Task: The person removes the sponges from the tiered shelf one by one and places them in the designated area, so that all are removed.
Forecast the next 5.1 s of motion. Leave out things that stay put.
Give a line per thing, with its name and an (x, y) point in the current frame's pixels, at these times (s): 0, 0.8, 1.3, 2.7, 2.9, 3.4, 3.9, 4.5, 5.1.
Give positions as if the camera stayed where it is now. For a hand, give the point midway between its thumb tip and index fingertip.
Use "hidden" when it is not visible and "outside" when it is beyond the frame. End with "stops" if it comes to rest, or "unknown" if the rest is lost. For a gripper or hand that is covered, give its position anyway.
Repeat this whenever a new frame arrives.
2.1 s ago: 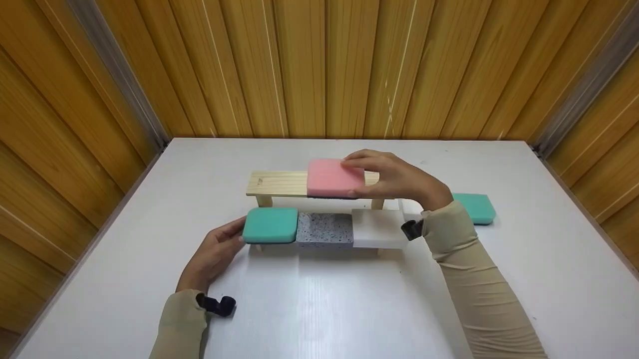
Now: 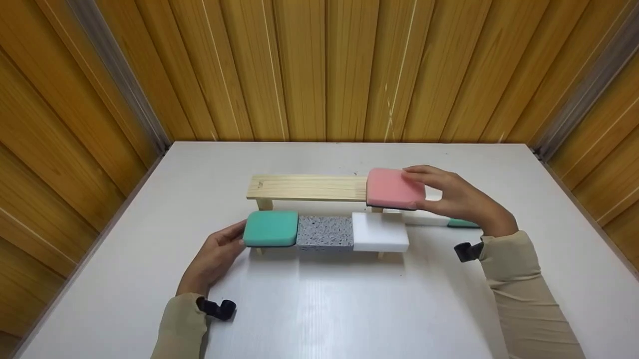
pink sponge: (395, 188) (408, 192) (418, 196) (435, 221) (434, 224) (433, 227) (430, 231) stops
right hand: (414, 194) (427, 199) (437, 202) (452, 228) (450, 230) stops

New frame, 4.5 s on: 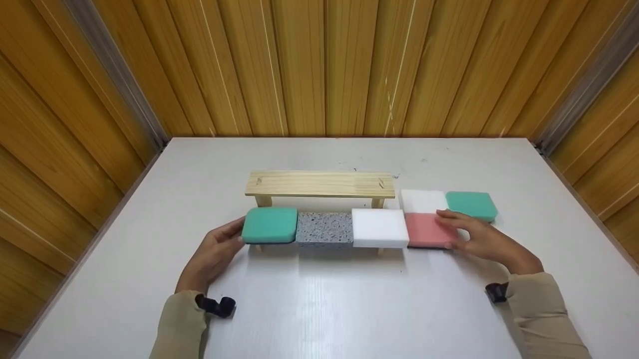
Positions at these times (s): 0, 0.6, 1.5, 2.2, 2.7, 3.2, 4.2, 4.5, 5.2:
right hand: (448, 235) (449, 231) (434, 220) (415, 224) (403, 227) (394, 230) (393, 232) (393, 232) (401, 233)

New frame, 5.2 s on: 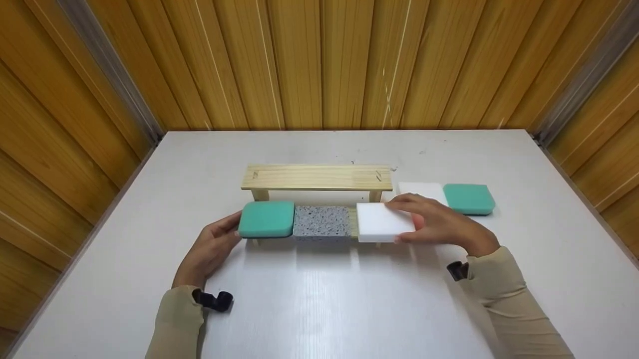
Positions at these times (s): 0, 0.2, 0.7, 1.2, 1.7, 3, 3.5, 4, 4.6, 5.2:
white sponge: (385, 221) (389, 222) (399, 220) (410, 219) (422, 216) (459, 211) (469, 211) (477, 214) (488, 216) (488, 222)
right hand: (399, 226) (402, 226) (413, 224) (422, 222) (432, 219) (472, 214) (483, 215) (492, 216) (503, 219) (503, 223)

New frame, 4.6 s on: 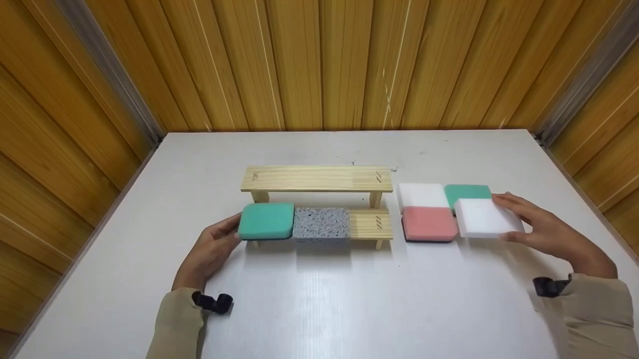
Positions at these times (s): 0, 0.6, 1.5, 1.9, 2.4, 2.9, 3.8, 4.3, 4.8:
white sponge: (489, 217) (490, 223) (486, 227) (484, 228) (481, 227) stops
right hand: (505, 220) (505, 224) (498, 230) (495, 231) (493, 232) (495, 225) (468, 215) (449, 211) (427, 208)

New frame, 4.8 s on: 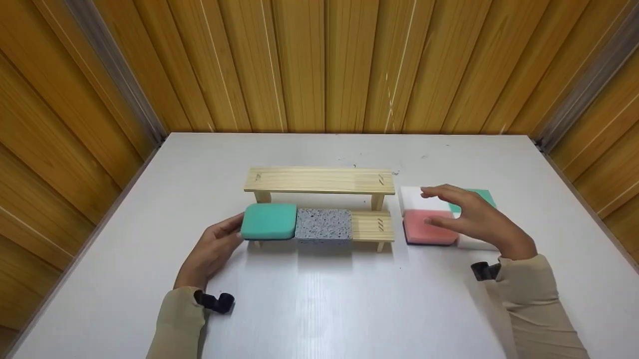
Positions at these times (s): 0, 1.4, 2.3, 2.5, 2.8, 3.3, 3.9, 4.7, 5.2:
gray speckled sponge: (323, 225) (323, 225) (324, 226) (324, 226) (323, 226) (328, 227) (342, 227) (369, 227) (383, 228)
right hand: (429, 211) (361, 223) (338, 230) (338, 229) (338, 230) (342, 232) (355, 232) (383, 234) (399, 234)

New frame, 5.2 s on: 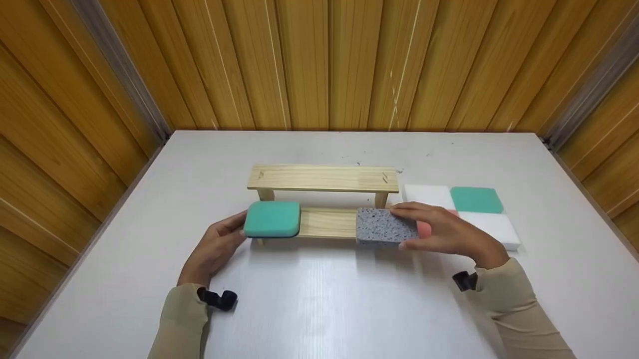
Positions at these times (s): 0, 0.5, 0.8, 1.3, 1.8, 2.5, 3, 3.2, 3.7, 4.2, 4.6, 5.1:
gray speckled sponge: (386, 226) (400, 229) (406, 231) (416, 232) (428, 237) (437, 245) (440, 248) (440, 250) (440, 253) (442, 258) stops
right hand: (403, 233) (415, 234) (419, 236) (428, 237) (441, 241) (450, 251) (452, 255) (451, 256) (453, 258) stops

